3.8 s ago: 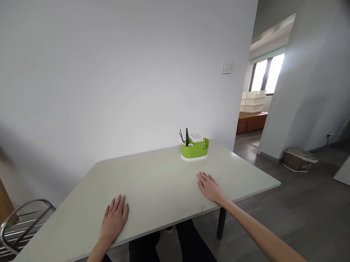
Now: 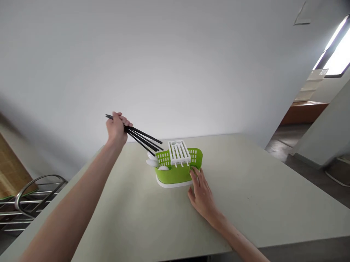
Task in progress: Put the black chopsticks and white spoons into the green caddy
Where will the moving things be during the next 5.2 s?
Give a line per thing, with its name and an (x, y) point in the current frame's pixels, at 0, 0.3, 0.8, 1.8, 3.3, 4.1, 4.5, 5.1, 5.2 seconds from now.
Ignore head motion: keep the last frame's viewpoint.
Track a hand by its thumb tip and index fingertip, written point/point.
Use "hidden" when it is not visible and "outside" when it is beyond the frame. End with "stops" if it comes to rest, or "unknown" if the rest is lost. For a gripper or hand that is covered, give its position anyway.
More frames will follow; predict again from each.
black chopsticks: (135, 134) (109, 167) (89, 210) (98, 198) (78, 215) stops
white spoon: (164, 168) (164, 168) (164, 168) (164, 168) (100, 201) (100, 204) (111, 186) stops
two white spoons: (152, 159) (152, 159) (152, 159) (152, 159) (152, 159) (152, 159) (152, 159) (157, 162) (158, 163)
left hand: (115, 113)/(120, 116) (105, 143)/(104, 143) (111, 171)/(109, 176) (102, 210)/(98, 197) (101, 180)/(103, 181) (109, 188)/(111, 189) (147, 171)/(145, 157) (164, 158)/(159, 165) (165, 156)/(159, 164)

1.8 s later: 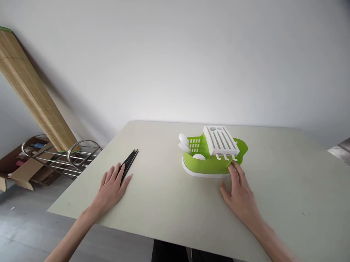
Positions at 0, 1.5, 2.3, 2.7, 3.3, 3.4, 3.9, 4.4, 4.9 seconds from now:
black chopsticks: (126, 167) (117, 191) stops
white spoon: (199, 156) (130, 171) (129, 173) (127, 177) stops
two white spoons: (184, 143) (184, 143) (184, 143) (184, 143) (188, 144) (189, 145) (193, 143) (154, 137) (142, 176)
left hand: (129, 177)/(125, 165) (130, 152)/(131, 152) (135, 160)/(137, 160) (179, 152)/(177, 135) (199, 140)/(190, 148) (199, 138)/(190, 145) (196, 123)/(187, 135) (150, 104)/(152, 119) (154, 155)/(148, 163)

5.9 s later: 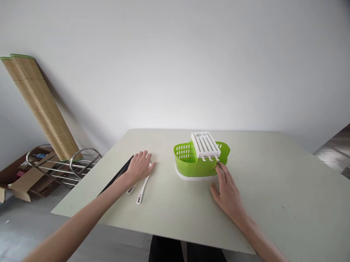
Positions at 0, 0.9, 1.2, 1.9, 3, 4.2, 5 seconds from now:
green utensil caddy: (201, 159) (155, 144) (147, 144) (150, 139) stops
white spoon: (125, 177) (125, 177) (125, 177) (125, 177) (125, 177) (125, 177) (134, 166)
two white spoons: (141, 187) (143, 175) (143, 175) (143, 175) (143, 175) (143, 175) (146, 172)
left hand: (156, 164)/(152, 161) (138, 192)/(140, 176) (138, 193)/(139, 176) (158, 191)/(167, 181) (162, 190)/(163, 192) (144, 161)/(143, 153) (138, 188)/(141, 171)
right hand: (216, 182)/(215, 165) (169, 161)/(162, 150) (161, 161)/(154, 147) (214, 171)/(213, 162) (220, 166)/(218, 167) (220, 164)/(219, 166) (221, 167)/(219, 167)

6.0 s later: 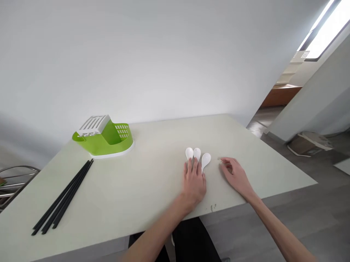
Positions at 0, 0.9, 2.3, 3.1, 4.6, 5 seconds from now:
green utensil caddy: (104, 138) (104, 138) (104, 138) (116, 136) (174, 132) (174, 132)
pair of black chopsticks: hidden (67, 198) (156, 180) (153, 183) stops
black chopsticks: (65, 197) (69, 197) (160, 180) (159, 183) stops
white spoon: (189, 158) (196, 163) stops
left hand: (203, 174)/(202, 160) (71, 198)/(75, 180) (162, 183)/(155, 165) (109, 127)/(111, 120) (154, 165)/(149, 168) (155, 170)/(149, 172)
right hand: (221, 164)/(219, 161) (221, 168)/(221, 164) (222, 166)/(220, 163) (220, 166)/(218, 164) (222, 164)/(220, 163) (195, 171)/(191, 171)

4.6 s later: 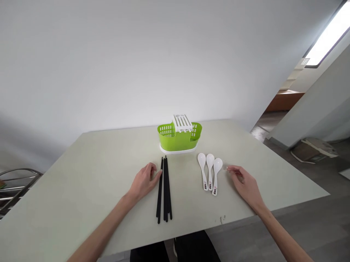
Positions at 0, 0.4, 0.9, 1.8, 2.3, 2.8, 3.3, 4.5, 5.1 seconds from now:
pair of black chopsticks: (160, 190) (159, 191) (153, 191) (134, 174) (167, 164) (188, 166) (183, 167) (166, 114) (169, 125)
left hand: (161, 171)/(155, 174) (162, 177)/(155, 178) (157, 178)/(151, 177) (123, 182)/(124, 190) (169, 164)/(166, 164) (187, 171)/(186, 171) (182, 172)/(181, 172) (140, 152)/(150, 160) (146, 154)/(152, 163)
right hand: (231, 172)/(228, 170) (206, 179)/(200, 179) (201, 148)/(194, 138) (206, 157)/(198, 147) (185, 170)/(180, 159) (187, 158)/(187, 167) (184, 161)/(183, 168) (165, 94)/(176, 100) (168, 107)/(174, 110)

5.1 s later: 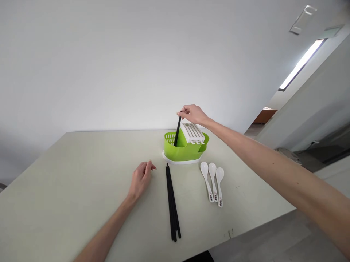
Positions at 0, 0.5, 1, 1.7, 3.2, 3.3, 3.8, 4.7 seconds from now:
pair of black chopsticks: hidden hidden (176, 201) (175, 199) (167, 167) (167, 171) (171, 173) (176, 126)
left hand: (151, 161)/(155, 171) (153, 163)/(156, 172) (154, 165)/(157, 174) (155, 166)/(157, 176) (168, 178)/(179, 188) (168, 178)/(178, 189) (171, 183)/(178, 199) (154, 165)/(160, 167)
right hand: (176, 113)/(181, 116) (179, 169)/(186, 172) (175, 191)/(179, 191) (175, 188)/(179, 191) (165, 157)/(170, 162) (165, 159)/(169, 165) (176, 146)/(179, 154) (182, 105)/(184, 110)

